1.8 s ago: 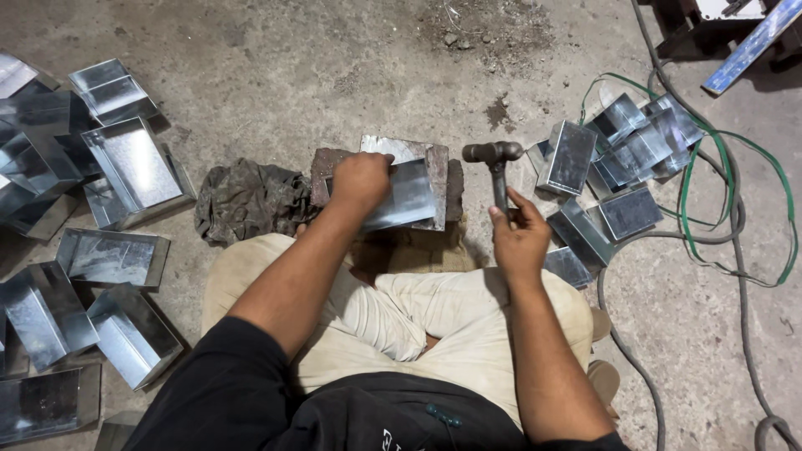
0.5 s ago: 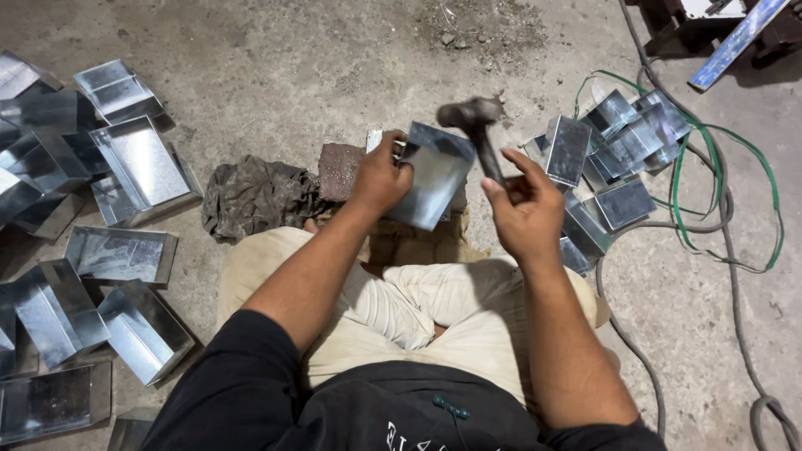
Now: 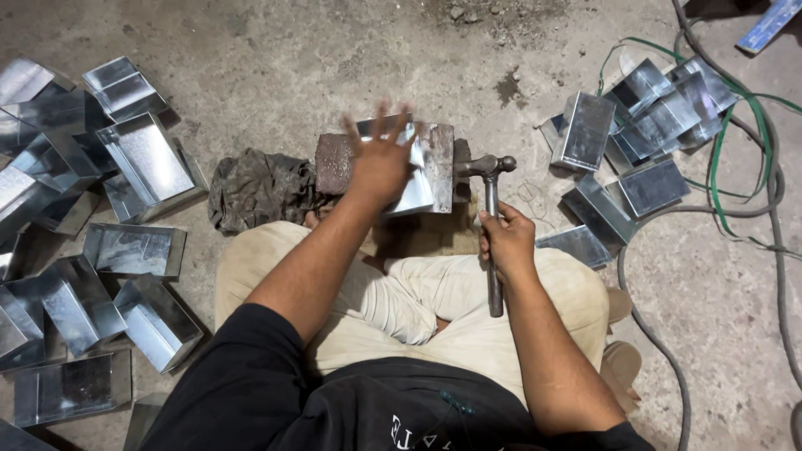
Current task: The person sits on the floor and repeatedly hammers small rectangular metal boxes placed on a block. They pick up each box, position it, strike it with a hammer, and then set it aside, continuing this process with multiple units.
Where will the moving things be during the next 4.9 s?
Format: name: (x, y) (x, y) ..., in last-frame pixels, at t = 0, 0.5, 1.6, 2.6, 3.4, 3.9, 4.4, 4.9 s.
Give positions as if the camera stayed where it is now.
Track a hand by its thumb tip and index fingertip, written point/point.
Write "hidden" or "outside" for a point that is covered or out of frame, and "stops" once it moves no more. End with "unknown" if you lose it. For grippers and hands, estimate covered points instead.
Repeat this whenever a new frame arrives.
ball-peen hammer: (493, 207) (494, 201) (490, 178) (485, 182) (465, 199) (583, 149) (470, 179) (517, 178)
rectangular sheet-metal box: (395, 169) (383, 153) (385, 168) (384, 170) (389, 164) (384, 174) (374, 185) (408, 137)
left hand: (402, 157)/(422, 117) (354, 137)/(359, 121) (393, 152)/(395, 147) (403, 170)/(387, 122) (409, 170)/(387, 118) (386, 193)/(374, 123) (382, 169)/(353, 136) (412, 180)/(373, 91)
right hand: (480, 212)/(482, 204) (479, 216)/(491, 195) (487, 204)/(499, 174) (488, 215)/(494, 190) (467, 223)/(473, 196) (571, 195)/(599, 160) (473, 213)/(482, 186) (511, 213)/(533, 176)

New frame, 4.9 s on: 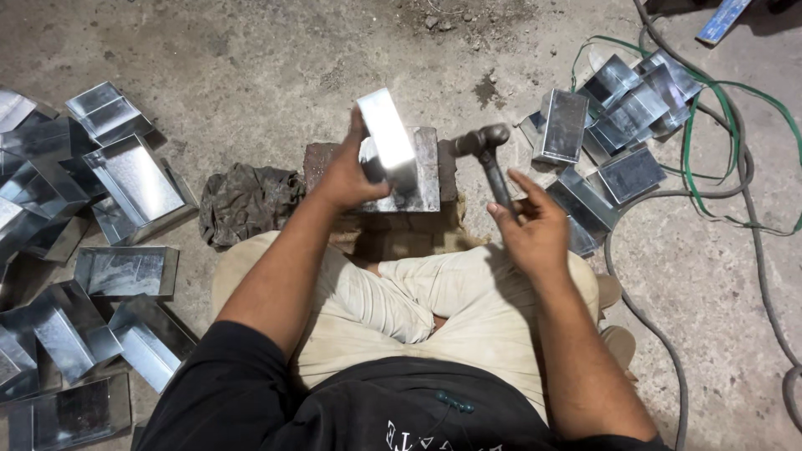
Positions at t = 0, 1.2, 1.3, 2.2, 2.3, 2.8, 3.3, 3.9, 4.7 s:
ball-peen hammer: (495, 175) (681, 118) (697, 122) (491, 185) (489, 181) (457, 176) (460, 172) (471, 206) (466, 189)
rectangular sheet-metal box: (388, 144) (388, 157) (385, 154) (378, 157) (366, 161) (356, 187) (353, 179) (354, 180) (362, 176)
left hand: (396, 185)/(351, 101) (363, 147)/(369, 132) (364, 146)/(368, 131) (364, 154)/(373, 129) (376, 152)/(382, 145) (364, 161)/(372, 152) (359, 166)/(356, 122) (368, 195)/(350, 141) (377, 216)/(362, 144)
right hand: (492, 210)/(510, 173) (620, 182)/(660, 152) (636, 186)/(672, 162) (485, 209)/(497, 180) (486, 207)/(498, 178) (461, 200)/(467, 176) (456, 200)/(468, 180) (462, 205)/(470, 198) (459, 203)/(468, 184)

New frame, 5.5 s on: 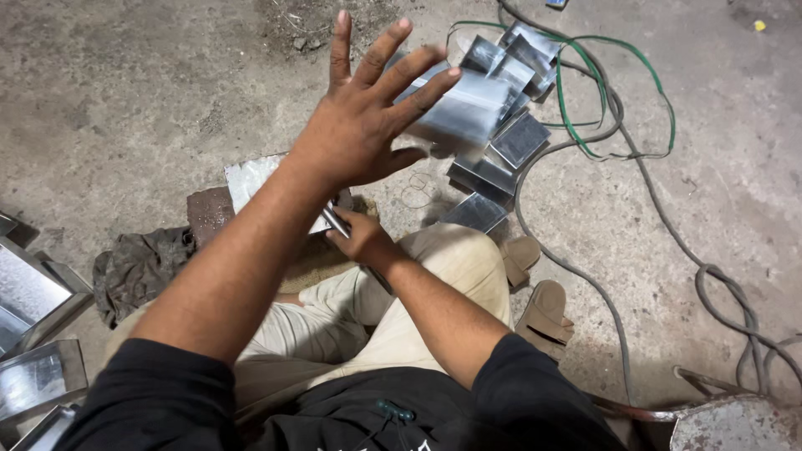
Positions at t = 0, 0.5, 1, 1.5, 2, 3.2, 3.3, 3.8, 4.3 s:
ball-peen hammer: (338, 223) (351, 214) (336, 202) (344, 211) (352, 229) (313, 206) (324, 206) (358, 178) (324, 199)
rectangular sheet-metal box: (449, 106) hidden hidden hidden (533, 126) stops
rectangular sheet-metal box: outside outside outside outside (228, 221) (243, 203) (244, 203) (249, 235) (247, 230)
left hand: (432, 152)/(453, 72) (132, 289)/(105, 267) (90, 402)/outside (64, 358)/outside (275, 241)/(270, 161) (269, 241)/(240, 174) (268, 240)/(239, 172) (262, 228)/(253, 229) (258, 215)/(256, 235)
right hand: (329, 235)/(330, 211) (342, 230)/(352, 196) (336, 220)/(341, 187) (339, 225)/(345, 198) (346, 234)/(349, 212) (326, 225)/(315, 197) (339, 230)/(331, 204) (363, 205)/(363, 171) (342, 225)/(334, 196)

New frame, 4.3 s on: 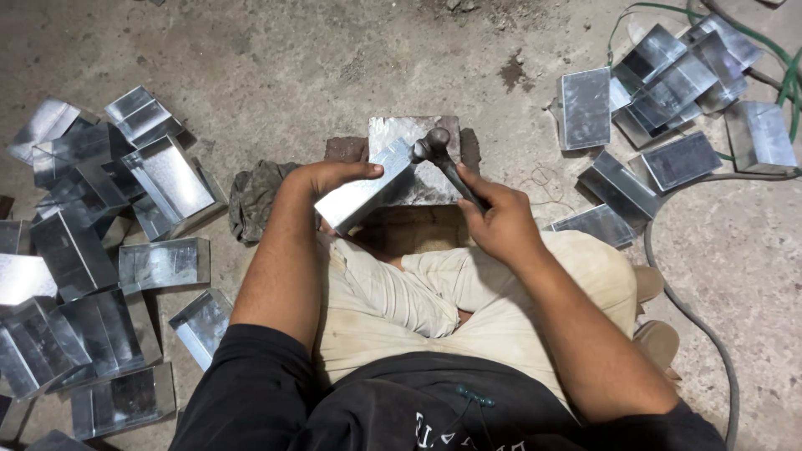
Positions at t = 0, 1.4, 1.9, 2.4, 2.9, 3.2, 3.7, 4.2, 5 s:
ball-peen hammer: (451, 173) (484, 150) (502, 186) (573, 62) (418, 88) (411, 96) (409, 118) (466, 122) (470, 169)
rectangular sheet-metal box: (365, 187) (404, 131) (382, 174) (416, 150) (430, 150) (430, 151) (427, 153) (418, 149) (380, 155)
left hand: (377, 174)/(364, 192) (412, 173)/(375, 104) (384, 156)/(358, 121) (391, 160)/(378, 129) (406, 160)/(393, 131) (406, 159)/(398, 132) (408, 165)/(397, 132) (387, 144)/(396, 120) (392, 149)/(402, 143)
right hand: (463, 205)/(462, 172) (480, 184)/(489, 153) (497, 210)/(510, 177) (576, 129)/(596, 103) (439, 126)/(434, 87) (425, 141)/(414, 99) (427, 143)/(424, 111) (469, 153)/(477, 110) (470, 192)/(477, 166)

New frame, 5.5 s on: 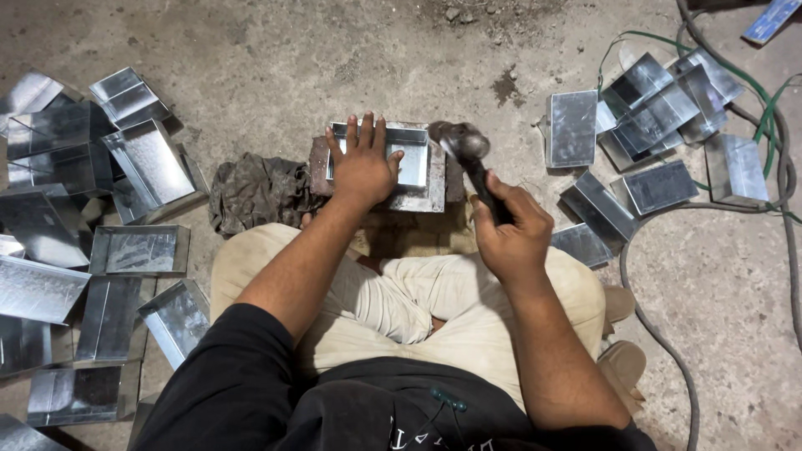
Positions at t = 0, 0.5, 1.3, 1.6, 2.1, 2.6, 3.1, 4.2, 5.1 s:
ball-peen hammer: (480, 178) (473, 186) (584, 125) (455, 171) (740, 83) (482, 94) (457, 162) (443, 186) (466, 174)
rectangular sheet-metal box: (378, 157) (381, 164) (361, 155) (366, 154) (420, 159) (408, 155) (369, 155) (370, 157) (365, 184)
left hand: (397, 155)/(378, 120) (390, 184)/(391, 139) (369, 154)/(377, 147) (374, 154)/(384, 146) (387, 164)/(387, 132) (387, 153)/(389, 126) (379, 149)/(391, 140) (392, 162)/(374, 118) (375, 177)/(348, 136)
right hand: (477, 203)/(486, 179) (472, 208)/(479, 183) (557, 168)/(573, 165) (456, 190)/(462, 162) (655, 115)/(705, 96) (475, 128)/(485, 93) (464, 174)/(470, 149) (448, 207)/(454, 185) (465, 199)/(473, 171)

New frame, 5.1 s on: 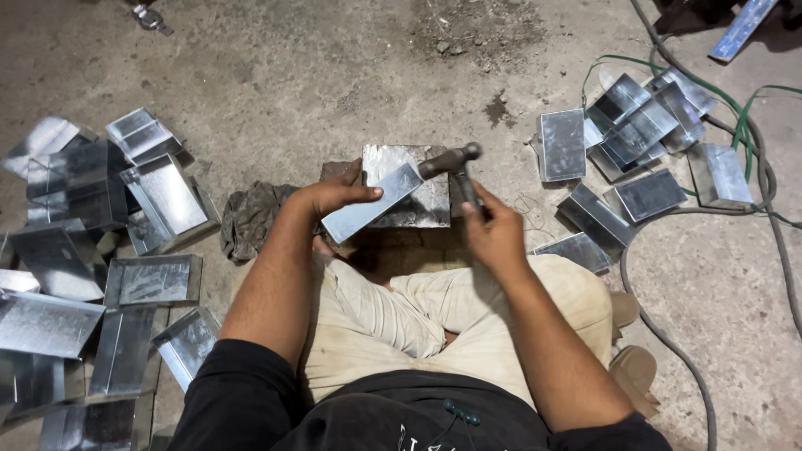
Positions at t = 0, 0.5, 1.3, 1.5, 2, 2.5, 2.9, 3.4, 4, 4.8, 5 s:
ball-peen hammer: (466, 188) (756, 137) (473, 182) (528, 165) (450, 191) (499, 179) (448, 210) (440, 176) (492, 188) (418, 141) (475, 133)
rectangular sheet-metal box: (371, 203) (394, 160) (393, 164) (363, 204) (355, 200) (376, 185) (371, 191) (371, 194) (389, 204) (410, 186) (402, 185)
left hand: (380, 195)/(352, 161) (399, 204)/(367, 131) (397, 205)/(368, 130) (370, 192)/(357, 170) (359, 191)/(347, 179) (398, 190)/(370, 146) (388, 192)/(364, 154) (384, 206)/(369, 158) (376, 185)/(376, 179) (386, 188)/(381, 160) (381, 174)/(383, 159)
right hand: (466, 210)/(472, 184) (675, 169)/(704, 149) (473, 202)/(479, 175) (521, 190)/(543, 156) (452, 212)/(457, 188) (494, 201)/(507, 179) (451, 227)/(457, 206) (434, 194)/(441, 180) (485, 206)/(501, 182) (427, 168)/(427, 136) (476, 160)/(485, 124)

